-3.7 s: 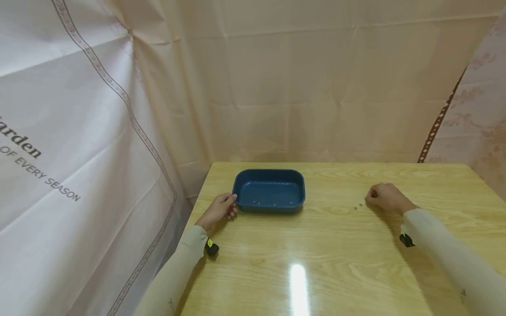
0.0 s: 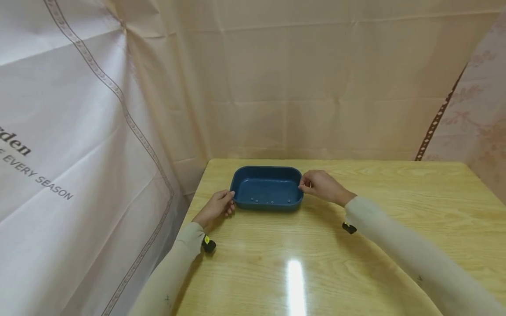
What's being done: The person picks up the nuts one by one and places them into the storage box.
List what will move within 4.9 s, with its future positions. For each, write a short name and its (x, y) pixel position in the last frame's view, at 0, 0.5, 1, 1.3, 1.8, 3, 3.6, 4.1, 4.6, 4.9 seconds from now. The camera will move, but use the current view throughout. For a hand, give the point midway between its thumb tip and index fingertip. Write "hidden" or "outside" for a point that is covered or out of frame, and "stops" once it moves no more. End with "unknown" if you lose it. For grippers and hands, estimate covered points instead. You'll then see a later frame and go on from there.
small metal nut: (299, 187) (288, 189) (278, 193) (272, 196) hidden (265, 200) stops
right hand: (301, 189) (290, 191) (279, 195) (273, 197) (269, 196) (279, 190) (302, 189) (320, 192) (335, 196) (344, 199)

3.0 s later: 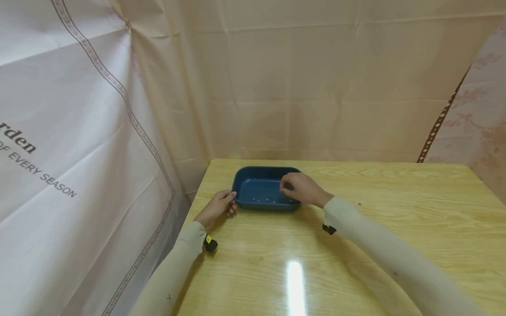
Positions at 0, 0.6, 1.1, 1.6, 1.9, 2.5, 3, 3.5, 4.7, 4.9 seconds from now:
right hand: (281, 191) (305, 190) (322, 193) (337, 197) (346, 199) (354, 204) (357, 208) (360, 203) (362, 209) (361, 208)

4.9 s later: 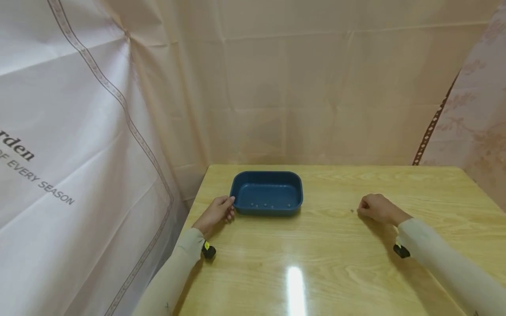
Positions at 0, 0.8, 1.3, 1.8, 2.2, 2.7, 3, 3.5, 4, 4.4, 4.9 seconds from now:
small metal nut: (358, 209) (357, 208) (354, 206) (353, 204) (352, 201) (348, 199) (343, 197) (338, 196) (331, 196) (327, 194) (321, 193)
right hand: (359, 211) (357, 208) (357, 204) (356, 204) (354, 202) (349, 200) (345, 199) (339, 197) (333, 196) (329, 195) (322, 193)

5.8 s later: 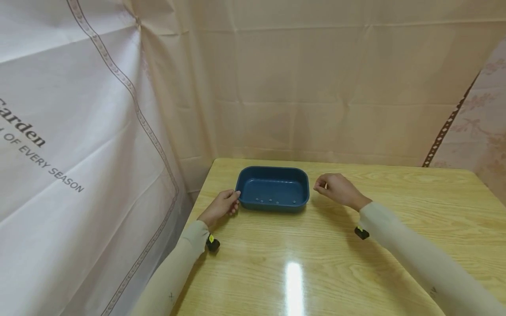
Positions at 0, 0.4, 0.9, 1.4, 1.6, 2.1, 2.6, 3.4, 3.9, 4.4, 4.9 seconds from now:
small metal nut: (315, 189) (309, 188) (302, 187) (294, 187) (291, 188) (284, 191) (282, 195) hidden hidden hidden hidden
right hand: (316, 189) (311, 189) (303, 189) (295, 189) (292, 190) (285, 193) (283, 195) (281, 195) (289, 190) (304, 189) (318, 192)

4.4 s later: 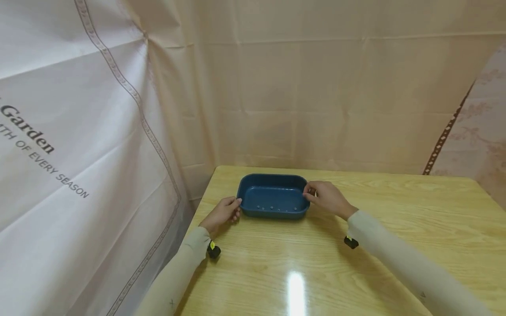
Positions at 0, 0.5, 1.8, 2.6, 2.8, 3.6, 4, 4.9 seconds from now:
right hand: (305, 196) (319, 199) (356, 210) (365, 218) (361, 218) (362, 222) (363, 222) (361, 216)

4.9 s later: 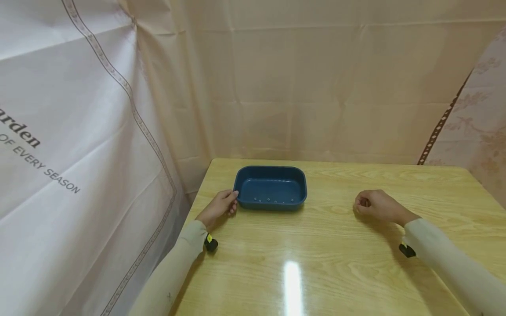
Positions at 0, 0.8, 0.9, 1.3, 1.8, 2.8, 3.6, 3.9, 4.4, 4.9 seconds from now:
small metal nut: (355, 206) (352, 203) (351, 202) (347, 198) (337, 195) (318, 190) (310, 191) (305, 190) (296, 190) (288, 191)
right hand: (357, 208) (353, 205) (353, 204) (348, 200) (338, 197) (319, 192) (311, 191) (307, 191) (298, 192) (290, 193)

